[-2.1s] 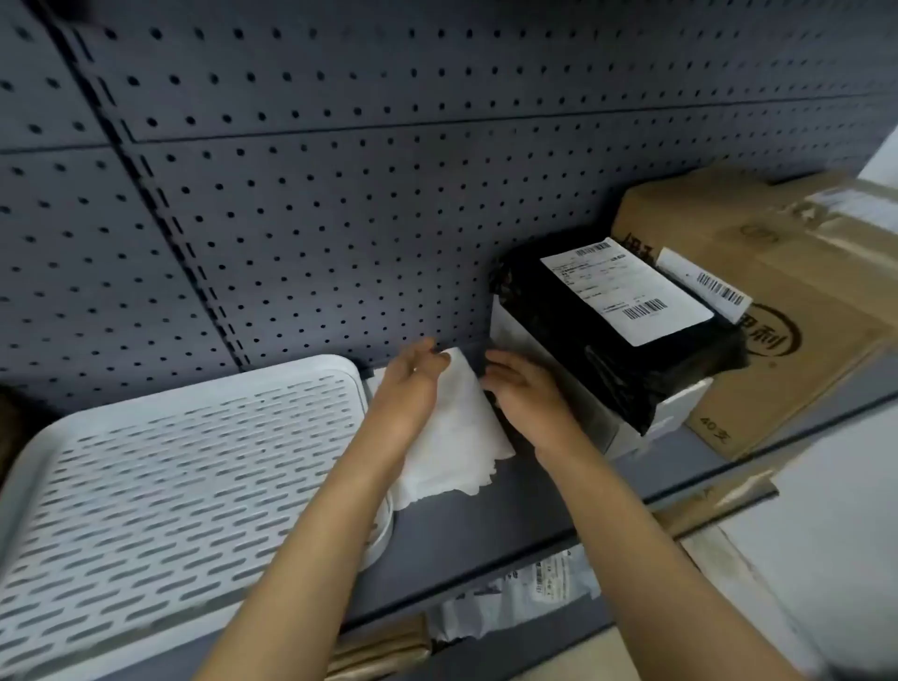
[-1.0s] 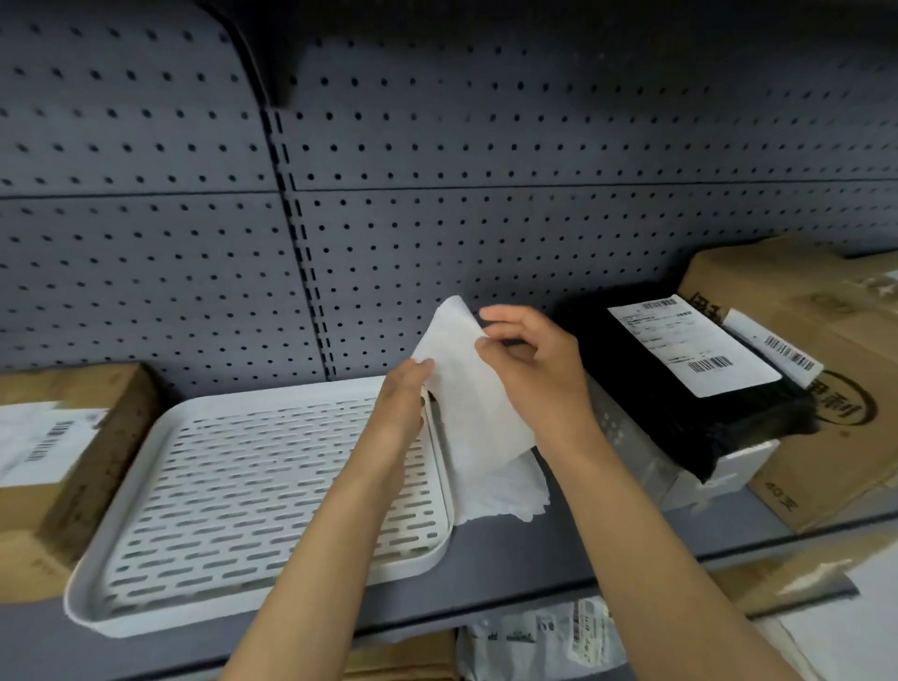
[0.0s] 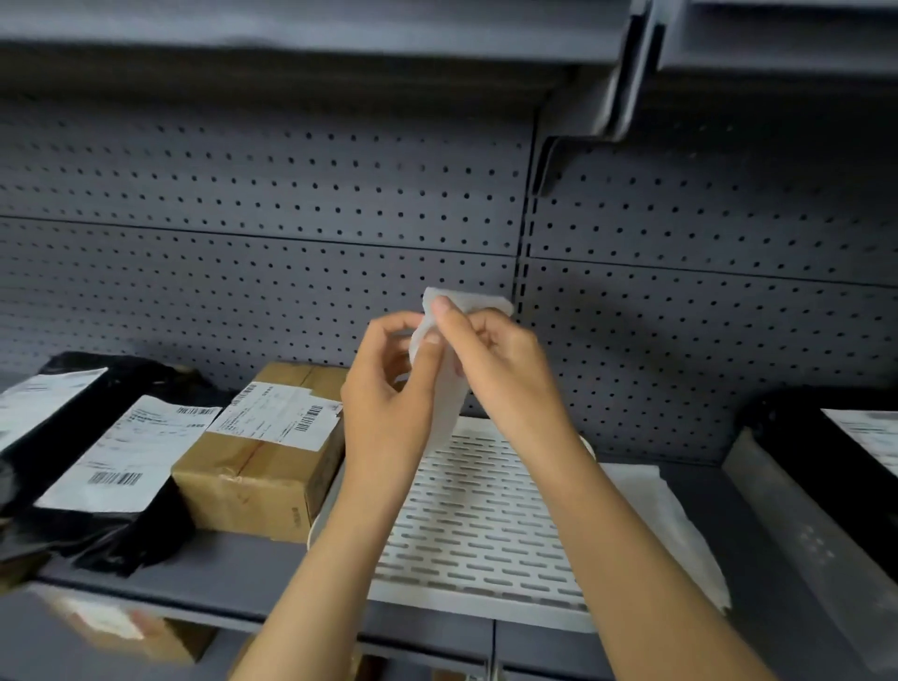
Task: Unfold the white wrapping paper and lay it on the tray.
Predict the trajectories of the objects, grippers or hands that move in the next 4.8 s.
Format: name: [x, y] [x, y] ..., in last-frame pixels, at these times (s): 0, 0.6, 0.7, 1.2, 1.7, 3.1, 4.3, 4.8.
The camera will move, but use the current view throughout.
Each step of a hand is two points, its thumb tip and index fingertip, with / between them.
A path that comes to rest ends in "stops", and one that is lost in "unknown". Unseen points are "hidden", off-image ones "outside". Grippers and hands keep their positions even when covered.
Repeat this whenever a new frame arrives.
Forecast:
white wrapping paper: [449, 358] [429, 418] [431, 419] [481, 400] [437, 384] [479, 459] [471, 515] [483, 519]
left hand: [435, 331]/[436, 324] [429, 342]/[440, 354] [431, 339]/[437, 364] [381, 313]/[387, 336] [434, 301]/[436, 326] [348, 327]/[345, 331] [460, 478]/[449, 441] [458, 453]/[436, 423]
right hand: [437, 302]/[441, 349] [444, 331]/[445, 347] [461, 328]/[457, 347] [580, 325]/[577, 343] [418, 398]/[418, 379] [596, 318]/[590, 323] [498, 484]/[508, 448] [512, 454]/[520, 426]

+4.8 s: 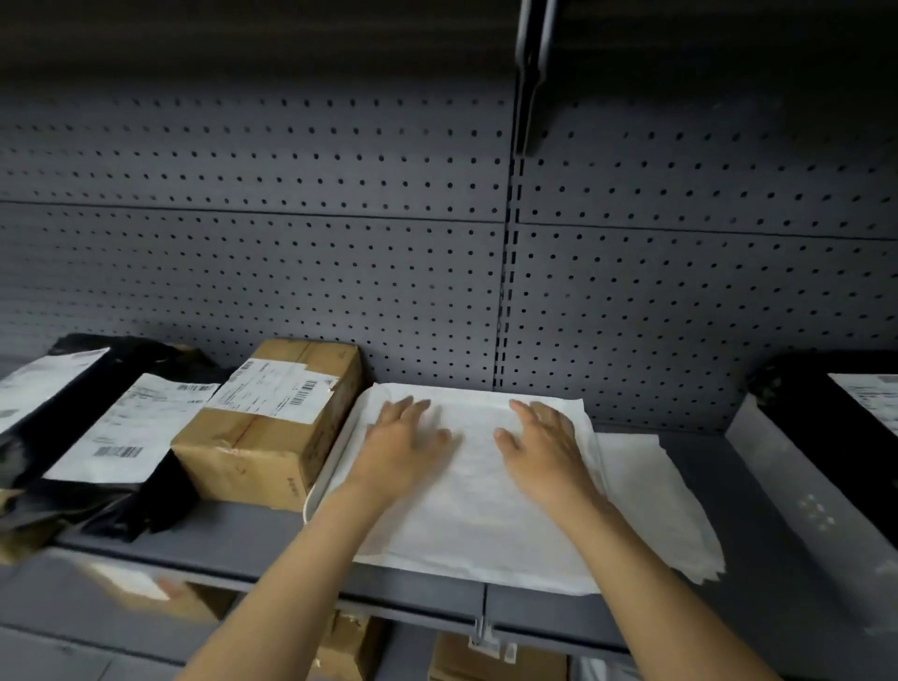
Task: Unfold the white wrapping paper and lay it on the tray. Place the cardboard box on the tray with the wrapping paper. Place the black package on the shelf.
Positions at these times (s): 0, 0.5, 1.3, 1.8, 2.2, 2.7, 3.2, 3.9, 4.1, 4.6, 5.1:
white wrapping paper: [470, 489] [383, 458] stops
short cardboard box: [271, 421] [271, 421] [276, 425] [279, 376] [418, 392] [479, 452] [452, 427] stops
black package with label: [53, 393] [53, 393] [53, 393] [53, 393] [53, 393] [53, 393] [53, 393] [53, 393] [53, 393] [82, 418] [56, 373]
left hand: [448, 425]/[428, 397] [197, 306]/[219, 301] [233, 367]/[243, 386] [193, 311]/[209, 318] [359, 324]/[349, 331] [434, 391]/[416, 392] [323, 289]/[330, 287] outside outside [23, 386]/[34, 384] outside
right hand: [503, 426]/[513, 398] [351, 324]/[351, 295] [312, 391]/[311, 389] [321, 333]/[351, 307] [453, 334]/[478, 312] [514, 411]/[502, 402] [420, 313]/[442, 271] [30, 317]/[68, 276] [20, 339]/[63, 302] [35, 388]/[89, 362] outside

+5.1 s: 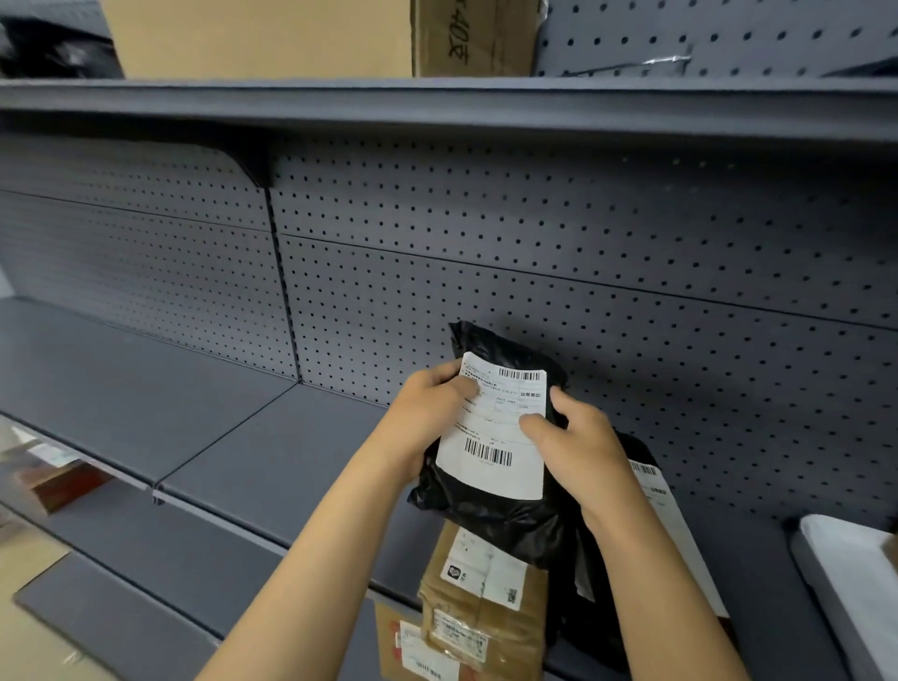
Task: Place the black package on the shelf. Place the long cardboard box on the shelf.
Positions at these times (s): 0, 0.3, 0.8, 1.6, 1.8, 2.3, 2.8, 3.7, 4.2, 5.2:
black package with label: [495, 442] [477, 452] [315, 388] [208, 423] [210, 437] [197, 427] stops
long cardboard box: [487, 597] [487, 597] [487, 597] [487, 597] [487, 597] [487, 597] [487, 597] [478, 509] [269, 404] [110, 389]
left hand: [467, 389]/[493, 381] [430, 404]/[467, 395] [245, 334]/[277, 323] [146, 389]/[164, 371] [153, 400]/[154, 373] [214, 323]/[223, 314] [388, 384]/[396, 364] [470, 463]/[488, 449] [285, 359]/[304, 362] [128, 362]/[142, 359]
right hand: [528, 418]/[519, 401] [487, 416]/[495, 390] [302, 361]/[331, 326] [183, 388]/[214, 364] [180, 402]/[206, 377] [250, 373]/[262, 351] [436, 406]/[450, 381] [521, 486]/[523, 447] [323, 380]/[334, 356] [146, 360]/[156, 353]

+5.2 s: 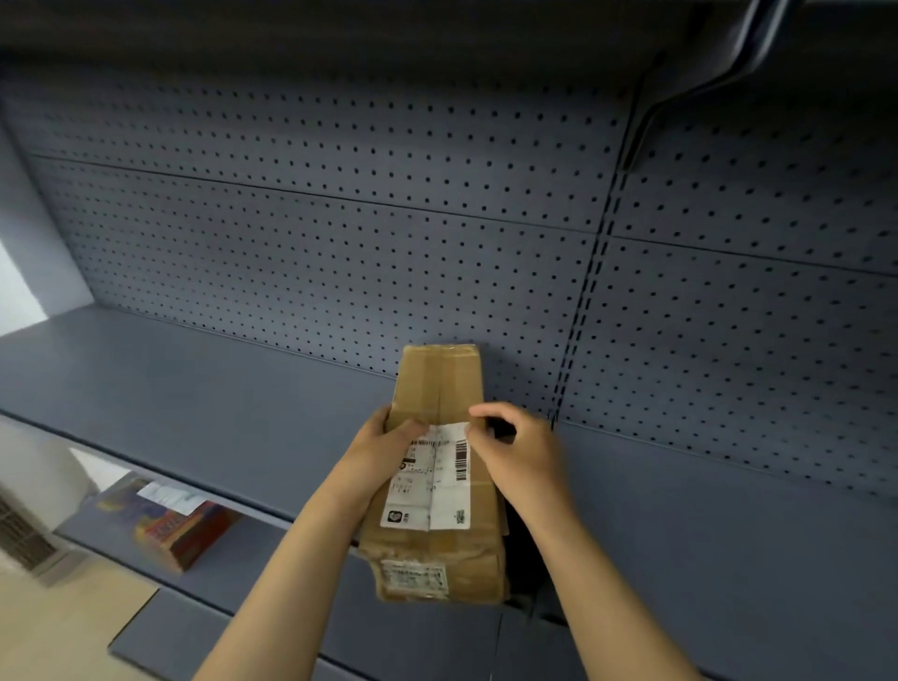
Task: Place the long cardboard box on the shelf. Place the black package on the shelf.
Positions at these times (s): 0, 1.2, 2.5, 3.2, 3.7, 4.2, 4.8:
black package with label: outside outside outside outside [839, 534] [613, 507] [581, 532]
left hand: [426, 425]/[421, 415] [702, 371]/[674, 326] outside outside outside/[838, 413] [641, 475]/[587, 402] [609, 522]/[579, 458]
right hand: [467, 426]/[466, 411] [779, 418]/[787, 383] outside outside outside [714, 503]/[696, 481] [651, 536]/[645, 500]

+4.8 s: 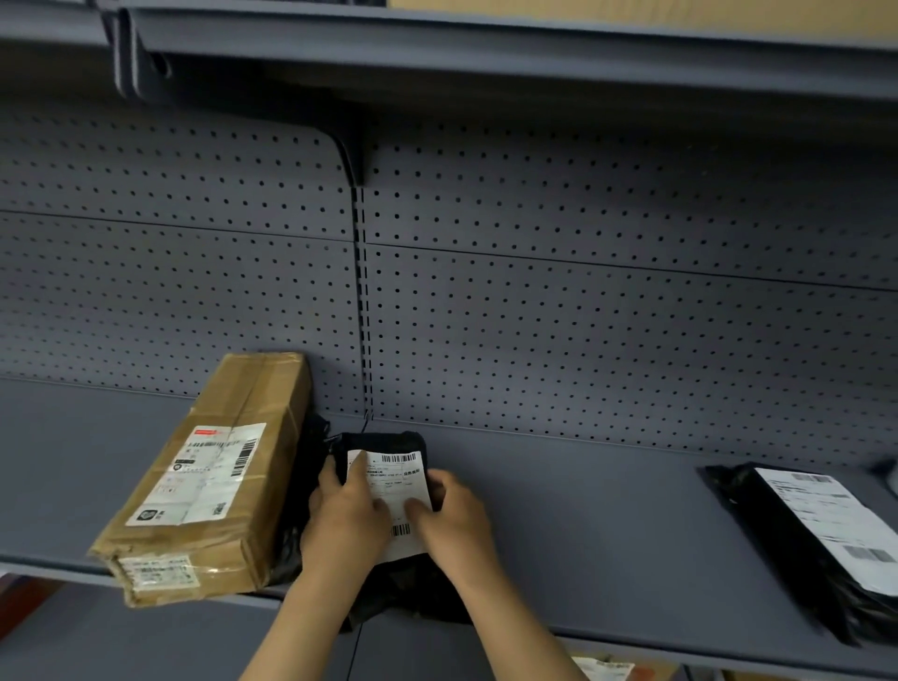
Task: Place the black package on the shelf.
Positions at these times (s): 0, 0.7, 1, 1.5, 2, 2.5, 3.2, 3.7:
black package with label: [390, 520] [352, 503] stops
black package with label: [821, 545] [821, 545] [821, 545] [830, 553] [822, 544] [725, 487] [407, 464] [384, 500]
left hand: [375, 500]/[357, 447] [590, 389]/[586, 361] [765, 428]/[746, 398] [856, 520]/[813, 472] [830, 513]/[812, 482] [725, 458]/[695, 418] [382, 442]/[381, 398] [359, 472]/[341, 437]
right hand: [407, 506]/[414, 475] [636, 424]/[630, 388] [838, 448]/[824, 411] outside/[883, 483] outside/[888, 498] [800, 477]/[795, 438] [441, 451]/[427, 419] [408, 471]/[393, 435]

